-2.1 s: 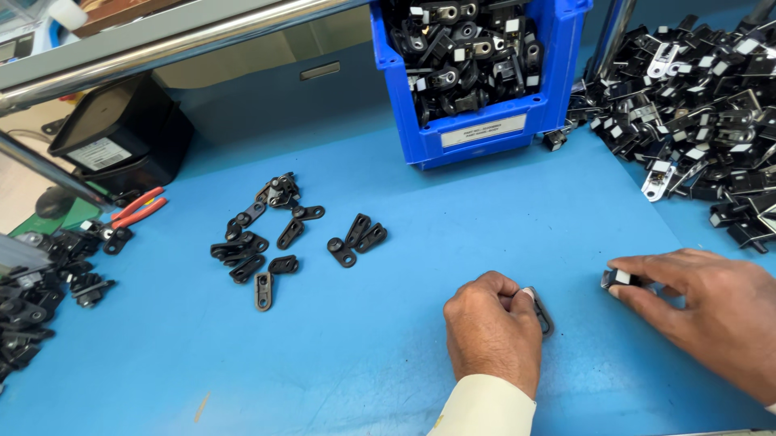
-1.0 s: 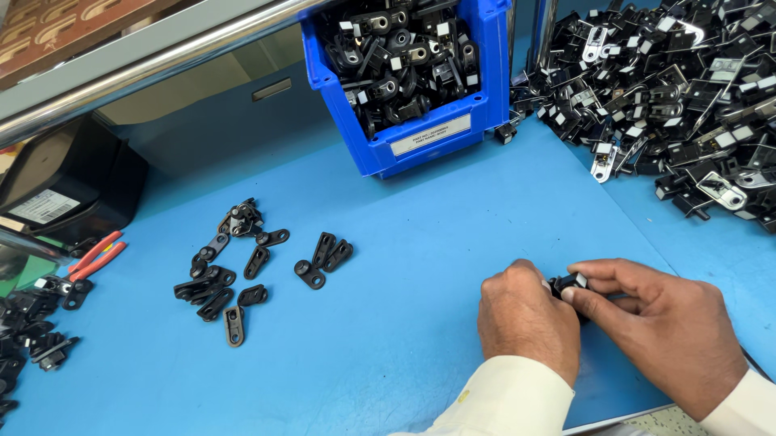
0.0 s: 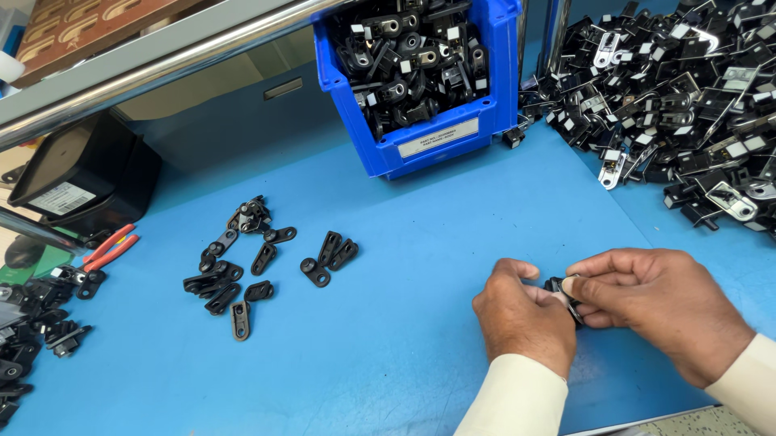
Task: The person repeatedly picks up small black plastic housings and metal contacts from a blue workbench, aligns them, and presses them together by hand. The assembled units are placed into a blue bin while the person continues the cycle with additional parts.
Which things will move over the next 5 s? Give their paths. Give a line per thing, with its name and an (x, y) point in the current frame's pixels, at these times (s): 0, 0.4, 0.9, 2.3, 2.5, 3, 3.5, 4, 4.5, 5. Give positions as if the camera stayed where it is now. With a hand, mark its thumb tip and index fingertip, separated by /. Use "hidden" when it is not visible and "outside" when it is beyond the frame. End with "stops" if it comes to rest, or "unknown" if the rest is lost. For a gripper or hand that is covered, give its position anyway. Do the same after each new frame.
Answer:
black plastic housing: (566, 305) (565, 299) (563, 291) (557, 294) (561, 288) (553, 264) (555, 261) (580, 264) (580, 258) (572, 267)
metal contact with black and white block: (559, 288) (564, 279) (564, 286) (557, 288) (561, 284) (549, 262) (552, 260) (581, 263) (583, 259) (576, 268)
left hand: (547, 299)/(532, 277) (567, 326)/(545, 283) (568, 306)/(549, 273) (568, 302)/(547, 271) (569, 300)/(553, 269) (564, 274)/(539, 250) (570, 266)/(533, 253) (583, 257)/(575, 252) (589, 263)/(574, 256) (586, 266)/(562, 257)
right hand: (578, 284)/(575, 281) (574, 274)/(572, 277) (594, 290)/(594, 297) (586, 300)/(576, 311) (581, 293)/(577, 303) (582, 280)/(574, 287) (589, 274)/(580, 283) (604, 268)/(596, 275) (617, 257)/(617, 232) (604, 264)/(593, 274)

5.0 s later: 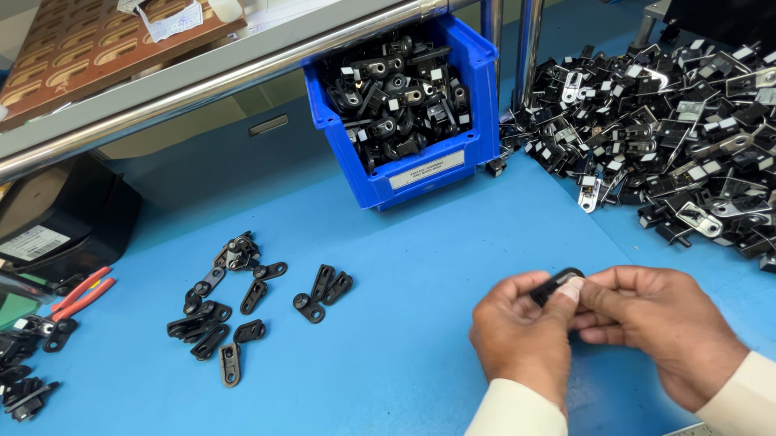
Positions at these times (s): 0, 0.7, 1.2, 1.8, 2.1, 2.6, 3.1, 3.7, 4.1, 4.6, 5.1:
black plastic housing: (557, 286) (552, 292) (557, 305) outside hidden hidden hidden hidden hidden hidden hidden
metal contact with black and white block: (560, 287) (550, 289) (558, 303) outside hidden hidden hidden hidden hidden hidden hidden
black plastic housing: (309, 308) (309, 308) (309, 308) (309, 308) (309, 308) (321, 302) (469, 312) (451, 327) (460, 331) (484, 330) (537, 323)
metal contact with black and white block: hidden hidden hidden hidden hidden hidden (575, 178) (561, 240) (573, 239) (584, 257) (550, 302)
left hand: (570, 284)/(547, 277) (541, 298)/(548, 295) (567, 337)/(541, 304) (491, 374)/(490, 350) (439, 367)/(448, 358) (324, 294)/(316, 282) (464, 305)/(459, 291) (439, 320)/(427, 298) (452, 325)/(435, 316) (478, 322)/(467, 314) (517, 307)/(518, 321)
right hand: (586, 282)/(576, 292) (579, 279)/(572, 290) (586, 296)/(577, 301) (679, 396)/(689, 399) (620, 434)/(620, 428) (624, 329)/(619, 333) (577, 191)/(590, 187) (558, 253)/(553, 224) (574, 251)/(574, 231) (583, 270)/(589, 253) (562, 318)/(556, 290)

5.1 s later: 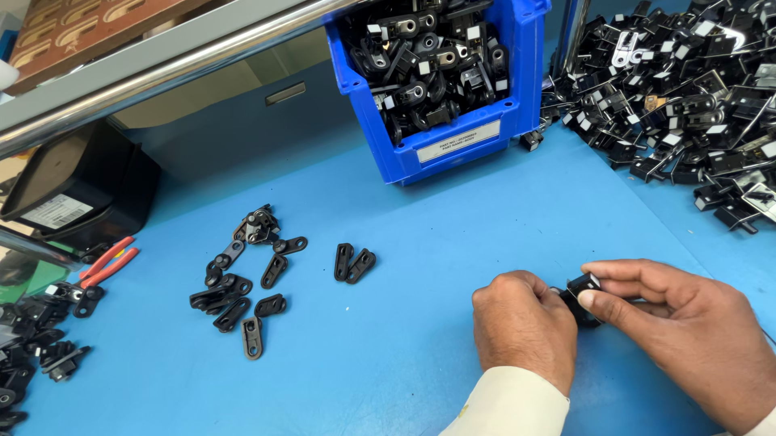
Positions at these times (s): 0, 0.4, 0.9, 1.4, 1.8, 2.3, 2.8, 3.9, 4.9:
black plastic housing: (580, 311) (566, 298) (555, 289) (544, 279) (554, 284) (565, 290) (563, 303) (553, 299) (581, 304)
metal contact with black and white block: (583, 287) (574, 289) (565, 285) (557, 281) (551, 273) (564, 284) (563, 294) (552, 291) (586, 302)
left hand: (549, 292)/(550, 306) (546, 292)/(545, 298) (564, 314)/(557, 291) (553, 300)/(532, 273) (551, 296)/(538, 280) (570, 299)/(547, 270) (571, 314)/(542, 283) (564, 306)/(542, 274) (586, 288)/(580, 283)
right hand: (596, 304)/(590, 274) (582, 306)/(580, 275) (582, 301)/(575, 275) (582, 278)/(571, 274) (573, 269)/(566, 271) (576, 274)/(578, 294) (578, 285)/(570, 308) (594, 323)/(580, 304) (617, 295)/(609, 303)

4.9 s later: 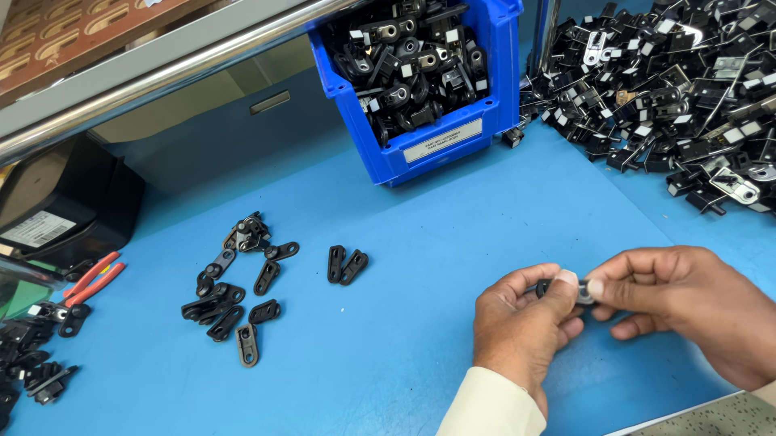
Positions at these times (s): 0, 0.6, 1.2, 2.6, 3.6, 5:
black plastic housing: (336, 264) (336, 264) (336, 264) (336, 264) (444, 324) (492, 311)
metal contact with black and white block: hidden hidden hidden hidden (547, 145) (528, 230)
left hand: (571, 275)/(564, 272) (579, 276)/(558, 265) (578, 289)/(557, 274) (361, 285)/(357, 274) (447, 300)/(442, 291) (488, 291)/(483, 294)
right hand: (601, 282)/(594, 291) (603, 279)/(589, 287) (608, 290)/(597, 282) (605, 434)/(602, 427) (528, 161)/(533, 143) (535, 247)/(528, 221)

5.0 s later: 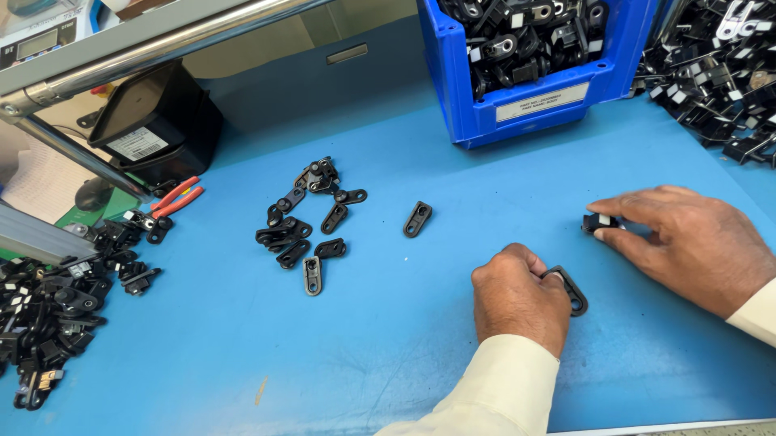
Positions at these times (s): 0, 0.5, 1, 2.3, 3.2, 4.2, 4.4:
black plastic housing: (566, 292) (588, 282) (641, 299) (613, 262) (634, 296) stops
metal contact with black and white block: (601, 223) (620, 225) (633, 283) (607, 269) (625, 292) stops
left hand: (551, 276)/(545, 279) (559, 273)/(557, 282) (607, 279)/(599, 295) (610, 283)/(590, 266) (638, 308)/(619, 271) (626, 305)/(607, 270) (632, 308)/(613, 276)
right hand: (607, 241)/(603, 213) (623, 240)/(624, 208) (639, 296)/(646, 271) (635, 265)/(623, 266) (640, 288)/(634, 310) (647, 321)/(648, 310) (645, 314)/(636, 323)

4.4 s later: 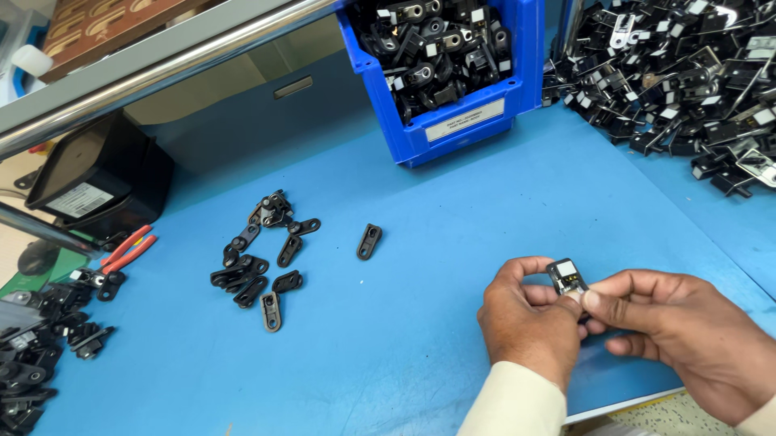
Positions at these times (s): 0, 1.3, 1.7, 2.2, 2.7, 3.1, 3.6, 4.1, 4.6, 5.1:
black plastic housing: (569, 287) (603, 284) (619, 283) (606, 276) (605, 274) (605, 269) (616, 285) (618, 283) (624, 285) (628, 283)
metal contact with black and white block: (567, 280) (609, 287) (623, 286) (608, 275) (609, 274) (610, 268) (619, 284) (624, 284) (627, 284) (630, 279)
left hand: (575, 294)/(556, 267) (614, 289)/(598, 281) (628, 283)/(621, 282) (608, 275)/(608, 280) (600, 272)/(577, 266) (605, 264)/(585, 263) (617, 280)/(602, 285) (626, 290)/(594, 272) (627, 285)/(609, 292) (621, 277)/(618, 292)
right hand: (594, 298)/(589, 307) (647, 282)/(633, 275) (646, 284)/(631, 296) (641, 277)/(621, 288) (633, 282)/(621, 287) (648, 280)/(630, 288) (639, 286)/(630, 297) (648, 300)/(640, 300) (651, 289)/(640, 302) (670, 285)/(652, 280)

